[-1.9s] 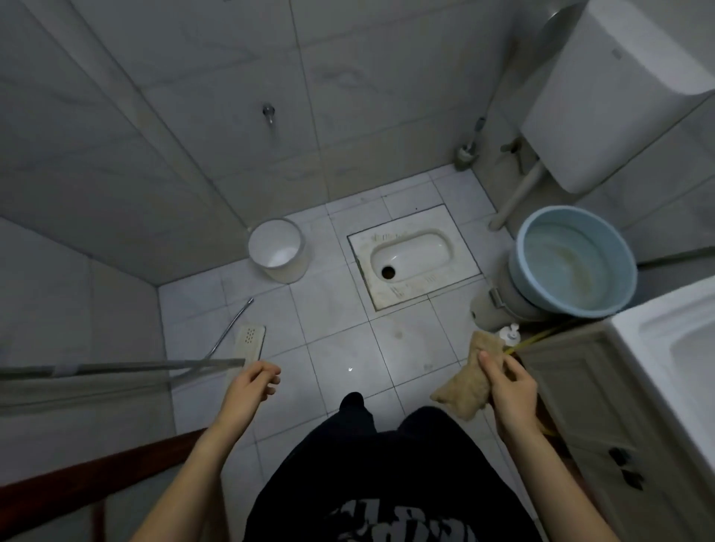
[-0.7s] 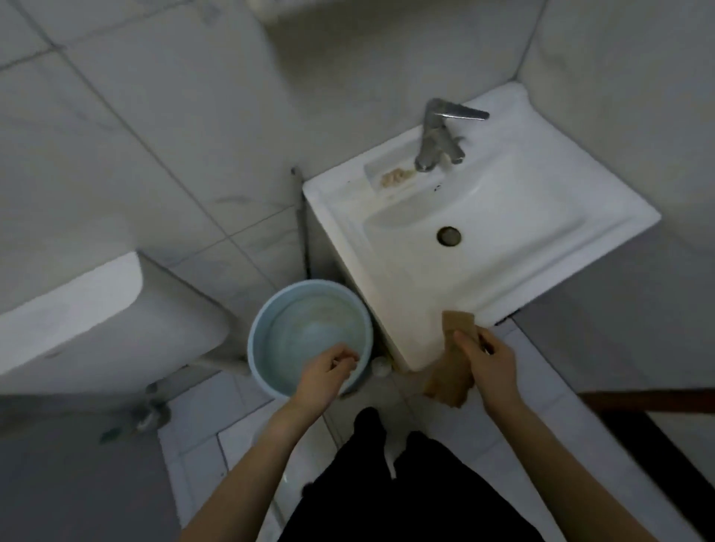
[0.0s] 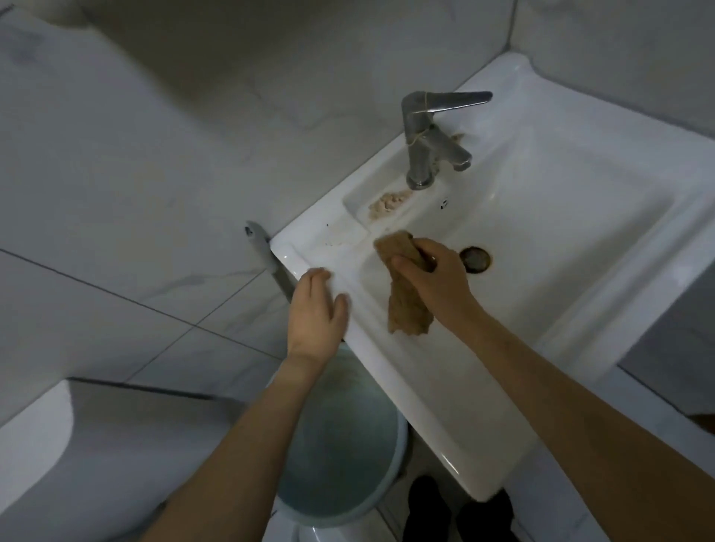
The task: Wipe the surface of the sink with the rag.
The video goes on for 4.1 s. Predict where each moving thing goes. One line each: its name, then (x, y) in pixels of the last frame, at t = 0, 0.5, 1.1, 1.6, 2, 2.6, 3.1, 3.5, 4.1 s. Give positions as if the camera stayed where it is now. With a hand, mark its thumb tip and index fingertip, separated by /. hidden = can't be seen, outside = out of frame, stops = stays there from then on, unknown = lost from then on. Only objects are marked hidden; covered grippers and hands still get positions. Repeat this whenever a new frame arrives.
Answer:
tan rag: (404, 286) (330, 247) (333, 223) (349, 206) (343, 208) (390, 217) (383, 210) (376, 211) (373, 232)
left hand: (340, 293)/(330, 277) (329, 293)/(336, 285) (330, 290)/(338, 282) (330, 292)/(337, 285) (330, 293)/(337, 286) stops
right hand: (394, 257)/(396, 252) (342, 250)/(331, 246) (326, 226)/(322, 210) (342, 198)/(344, 183) (329, 203)/(326, 191) (384, 210)/(379, 211) (379, 205)/(373, 209) (371, 208)/(371, 218) (367, 225)/(369, 230)

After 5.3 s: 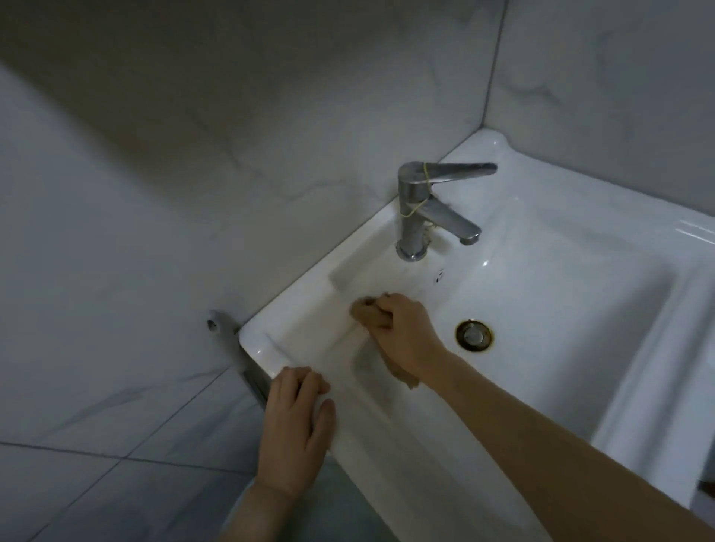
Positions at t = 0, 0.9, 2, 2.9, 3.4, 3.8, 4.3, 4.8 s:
tan rag: (378, 326) (467, 483) outside outside (598, 242) (497, 190) (443, 230) (460, 242)
left hand: (329, 397)/(330, 395) (329, 410)/(325, 398) outside outside (498, 317)/(487, 309) (412, 286)/(389, 275) (403, 294)/(386, 277) (404, 295)/(387, 276)
right hand: (365, 318)/(367, 321) (478, 486)/(463, 487) outside outside (580, 218)/(580, 228) (488, 179)/(489, 177) (434, 226)/(436, 230) (446, 238)/(446, 246)

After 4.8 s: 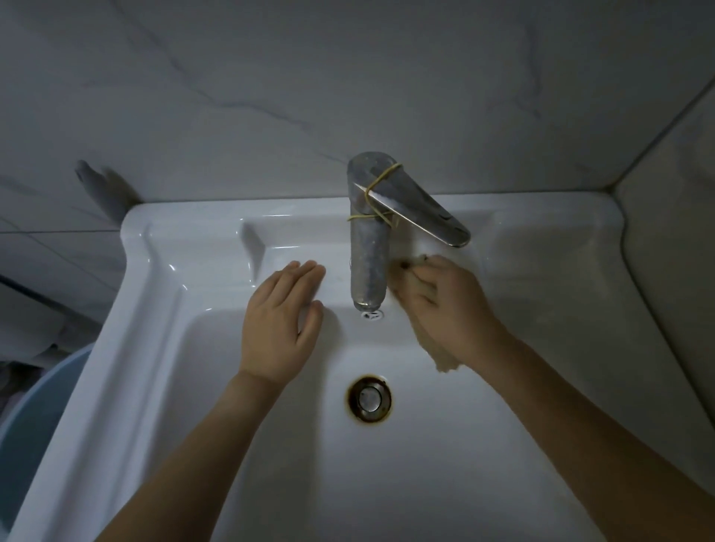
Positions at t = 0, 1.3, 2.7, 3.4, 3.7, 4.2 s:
tan rag: (413, 302) (419, 277) (410, 289) (496, 342) (443, 376) (441, 510)
left hand: (310, 300)/(317, 269) (312, 300)/(316, 270) (311, 301)/(317, 271) (173, 399)/(163, 340) (163, 419)/(149, 358) (129, 423)/(140, 368)
right hand: (399, 284)/(397, 292) (425, 275)/(419, 260) (413, 294)/(400, 286) (508, 361)/(506, 340) (444, 365)/(436, 359) (414, 517)/(434, 514)

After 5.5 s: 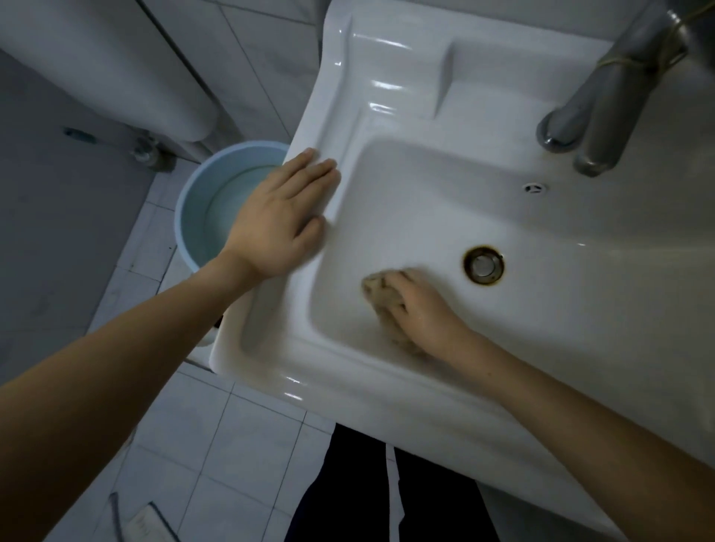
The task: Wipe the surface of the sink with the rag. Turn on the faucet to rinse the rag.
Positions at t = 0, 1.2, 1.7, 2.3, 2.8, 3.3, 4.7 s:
tan rag: (387, 306) (574, 362) (484, 358) (708, 394) (701, 353) (499, 237) (472, 258)
chrome faucet lever handle: (699, 22) (699, 22) (699, 22) (699, 22) outside outside outside
left hand: (317, 212)/(328, 166) (325, 214)/(331, 169) (322, 217)/(327, 180) outside outside (456, 180)/(472, 189) (440, 201)/(462, 219)
right hand: (388, 293)/(380, 283) (572, 374)/(558, 375) (470, 344)/(472, 351) outside outside (523, 205)/(512, 200) (511, 217)/(503, 214)

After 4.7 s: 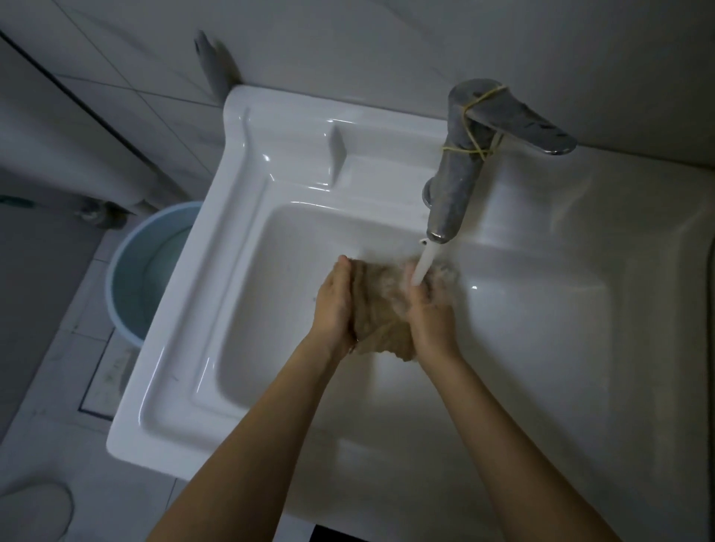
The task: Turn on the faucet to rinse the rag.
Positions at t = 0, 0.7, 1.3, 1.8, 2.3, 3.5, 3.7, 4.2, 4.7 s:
tan rag: (381, 310) (381, 302) (428, 344) (390, 332) (436, 298) (398, 335) (378, 305) (416, 311) (432, 303)
left hand: (347, 258)/(374, 272) (335, 256)/(362, 267) (406, 287)/(439, 302) (368, 268)/(399, 290) (377, 257)/(415, 270) (370, 277)/(406, 294) (360, 267)/(387, 286) (363, 264)/(396, 280) (379, 246)/(411, 264)
right hand: (409, 270)/(400, 269) (416, 269)/(410, 262) (405, 268)/(403, 284) (393, 280)/(386, 299) (488, 267)/(471, 275) (390, 253)/(385, 272) (372, 291)/(381, 317) (465, 284)/(450, 294) (479, 292)/(471, 311)

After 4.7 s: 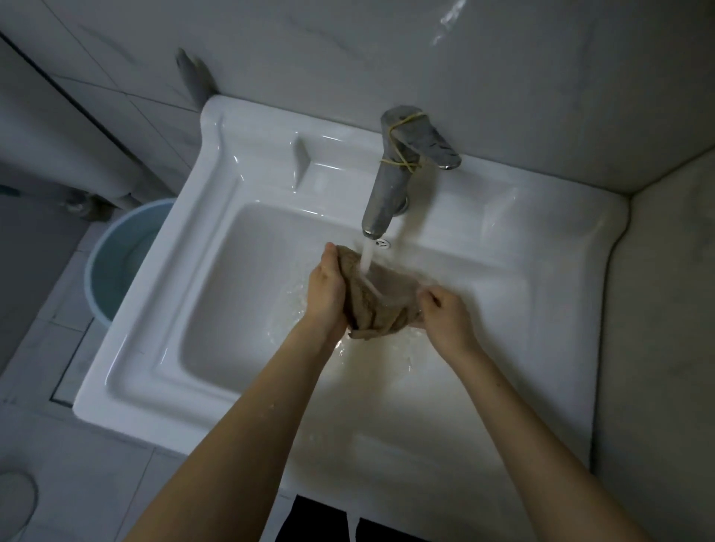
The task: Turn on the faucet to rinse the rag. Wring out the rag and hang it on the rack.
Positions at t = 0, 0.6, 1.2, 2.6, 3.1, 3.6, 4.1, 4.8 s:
tan rag: (378, 296) (312, 301) (370, 342) (363, 343) (373, 348) (382, 331) (371, 361) (417, 283)
left hand: (331, 243)/(359, 261) (264, 234)/(310, 259) (360, 237)/(374, 279) (351, 342)/(355, 330) (360, 355)/(368, 330) (383, 271)/(359, 319) (356, 317)/(353, 356) (438, 251)/(415, 253)
right hand: (420, 288)/(414, 305) (434, 215)/(428, 164) (408, 277)/(334, 287) (376, 298)/(368, 356) (389, 310)/(382, 365) (394, 271)/(377, 346) (396, 319)/(362, 373) (449, 289)/(438, 319)

